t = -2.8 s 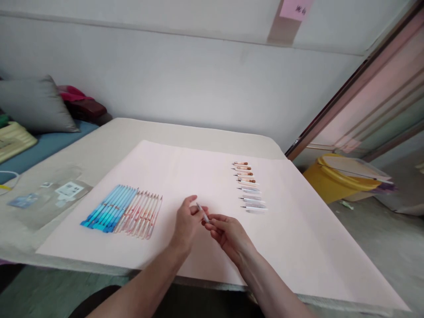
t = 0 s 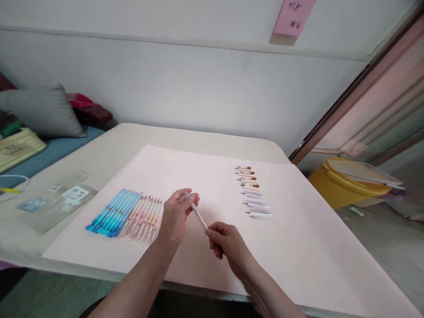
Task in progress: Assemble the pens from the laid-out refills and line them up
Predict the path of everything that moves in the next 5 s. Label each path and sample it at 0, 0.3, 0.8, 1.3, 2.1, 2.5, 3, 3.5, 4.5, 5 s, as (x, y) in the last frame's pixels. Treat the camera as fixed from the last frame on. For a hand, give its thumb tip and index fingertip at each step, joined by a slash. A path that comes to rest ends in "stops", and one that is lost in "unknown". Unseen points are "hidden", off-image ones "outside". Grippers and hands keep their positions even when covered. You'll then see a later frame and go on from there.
white pen: (199, 216) (201, 216) (200, 216) (198, 222) (199, 221) (199, 225) (199, 229) (178, 226) (160, 224) (162, 223)
left hand: (193, 194)/(190, 189) (196, 196)/(194, 189) (199, 199)/(196, 192) (198, 202)/(196, 193) (195, 198)/(197, 197) (192, 197)/(196, 195) (193, 199)/(193, 199) (241, 254)/(247, 263) (235, 260)/(234, 258) (231, 255)/(232, 255)
right hand: (206, 230)/(209, 236) (208, 230)/(209, 230) (207, 233)/(207, 234) (200, 235)/(202, 241) (203, 235)/(204, 241) (201, 236)/(201, 241) (202, 237)/(200, 242) (178, 237)/(178, 233) (163, 235)/(163, 233) (163, 237)/(163, 234)

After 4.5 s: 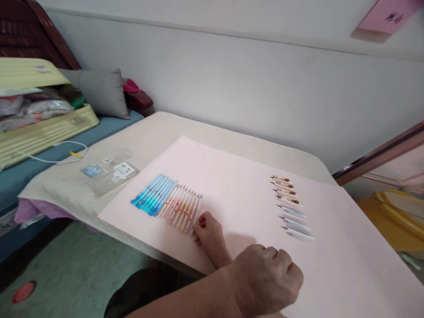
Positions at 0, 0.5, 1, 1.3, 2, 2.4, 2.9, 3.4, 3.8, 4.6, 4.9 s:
white pen grip section: (294, 234) (294, 234) (294, 234) (294, 234) (295, 232) (283, 228) (247, 222) (240, 220) (235, 215) (235, 212) (242, 216)
thin pen refill: (293, 231) (293, 231) (293, 231) (293, 231) (293, 231) (293, 231) (293, 231) (284, 227) (281, 226) (256, 228) (259, 228)
left hand: (290, 278)/(286, 274) (281, 270)/(281, 270) (276, 260)/(284, 262) (267, 247)/(276, 242) (272, 252)/(273, 245) (275, 245)/(268, 240) (249, 219)/(252, 218) (242, 216)/(244, 214) (238, 213)/(238, 210) (237, 208)/(236, 205) (253, 218)/(247, 210)
right hand: (198, 226)/(199, 224) (198, 228)/(198, 225) (232, 223)/(229, 225) (266, 224)/(260, 221) (313, 241)/(302, 233) (298, 236)/(290, 235) (308, 235)/(304, 229) (295, 233)/(289, 229) (299, 235)/(290, 232) (270, 241)/(268, 243) (269, 235)/(269, 241)

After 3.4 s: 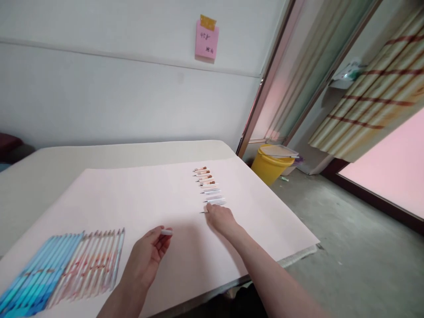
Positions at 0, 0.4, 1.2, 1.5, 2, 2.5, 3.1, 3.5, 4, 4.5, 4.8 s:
white pen barrel: (218, 205) (218, 205) (218, 205) (218, 205) (218, 205) (218, 205) (198, 219) (179, 232) (178, 231) (172, 232) (170, 232)
white pen grip section: (166, 232) (160, 231) (158, 229) (163, 228) (166, 227) (164, 229) (149, 227) (142, 225) (143, 226) (150, 226) (149, 225)
thin pen refill: (206, 212) (203, 213) (172, 234) (174, 232) hidden hidden (166, 231) (161, 228) (160, 228) hidden hidden
left hand: (162, 230)/(163, 226) (158, 229)/(156, 226) (153, 226)/(152, 223) (166, 227)/(163, 221) (174, 226)/(175, 226) (174, 229)/(171, 229) (152, 225)/(149, 226) (147, 221)/(143, 224) (147, 221)/(143, 224) (154, 221)/(154, 224) (154, 221)/(153, 223)
right hand: (213, 212)/(210, 211) (214, 212)/(211, 213) (185, 237)/(183, 241) (183, 233)/(183, 239) (177, 225)/(181, 223) (171, 229)/(174, 228) (214, 210)/(213, 211) (188, 235)/(184, 234) (188, 234)/(183, 234) (183, 236)/(180, 238) (183, 236)/(180, 238)

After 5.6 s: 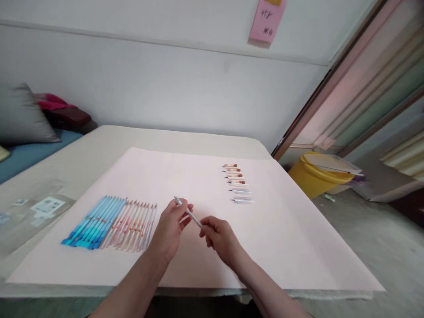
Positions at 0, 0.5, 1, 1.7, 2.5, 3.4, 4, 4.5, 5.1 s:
white pen barrel: (195, 219) (193, 222) (193, 224) (193, 222) (193, 223) (192, 227) (189, 225) (188, 224) (189, 227)
left hand: (185, 202)/(186, 204) (183, 201)/(183, 200) (184, 203)/(179, 196) (184, 204)/(178, 197) (184, 202)/(179, 197) (176, 198)/(177, 197) (175, 200)/(174, 199) stops
right hand: (204, 229)/(200, 233) (201, 230)/(198, 233) (201, 232)/(198, 236) (201, 231)/(198, 232) (199, 228)/(196, 230) (197, 233)/(193, 234) stops

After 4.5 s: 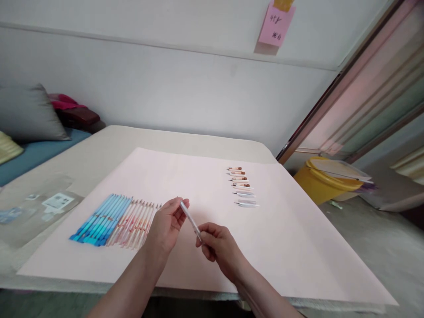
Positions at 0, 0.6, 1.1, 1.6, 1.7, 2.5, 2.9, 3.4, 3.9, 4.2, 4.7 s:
white pen barrel: (193, 225) (194, 229) (188, 225) (168, 230) (163, 230) (156, 229) (160, 227) stops
white pen grip section: (184, 208) (184, 208) (184, 207) (169, 214) (165, 213) stops
white pen barrel: (248, 201) (248, 201) (248, 201) (248, 201) (248, 201) (248, 201) (248, 201) (248, 201) (243, 203) (239, 204) (231, 207)
white pen grip section: (244, 205) (244, 205) (244, 205) (244, 205) (244, 205) (244, 205) (244, 205) (244, 205) (237, 207) (232, 208) (224, 211)
thin pen refill: (243, 203) (243, 203) (243, 203) (243, 203) (243, 203) (243, 203) (243, 203) (243, 203) (243, 203) (243, 203) (223, 209)
left hand: (180, 200)/(180, 199) (181, 201)/(180, 201) (173, 200)/(171, 198) (229, 263)/(234, 265) (226, 266)/(231, 267) (228, 266)/(228, 263) (221, 261)/(226, 263) (223, 262)/(239, 252) (214, 255)/(226, 258) (212, 254)/(224, 258) (214, 246)/(222, 251)
right hand: (201, 234)/(198, 236) (201, 236)/(197, 237) (192, 240)/(196, 241) (171, 242)/(170, 240) (167, 241)/(164, 239) (161, 241)/(160, 238) (162, 240)/(159, 238) (194, 220)/(192, 218) (252, 207)/(247, 200) (253, 208)/(249, 204) (237, 212)/(233, 211)

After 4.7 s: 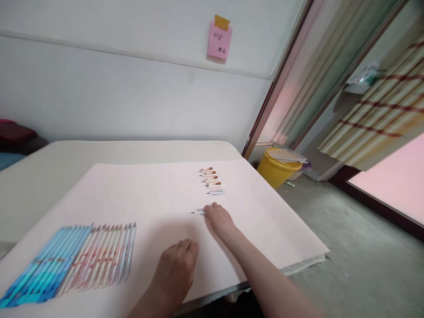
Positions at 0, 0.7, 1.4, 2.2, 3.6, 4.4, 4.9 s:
white pen barrel: (201, 209) (189, 213) (189, 213) (189, 213) (189, 213) (189, 213) (183, 214)
white pen grip section: (200, 214) (197, 216) (170, 232) (156, 226) (157, 224) (161, 223) (158, 225)
thin pen refill: (198, 212) (192, 212) (193, 212) (176, 221) (172, 230) (174, 231) (176, 230)
left hand: (190, 254)/(199, 256) (188, 241)/(185, 237) (170, 230)/(170, 228) (154, 225)/(154, 225) (162, 222)/(160, 223) (170, 223)/(169, 225) (165, 224)/(162, 225)
right hand: (211, 212)/(208, 212) (209, 217)/(204, 216) (207, 217)/(205, 216) (195, 229)/(185, 228) (184, 235)/(174, 239) (183, 233)/(181, 239) (190, 220)/(189, 226)

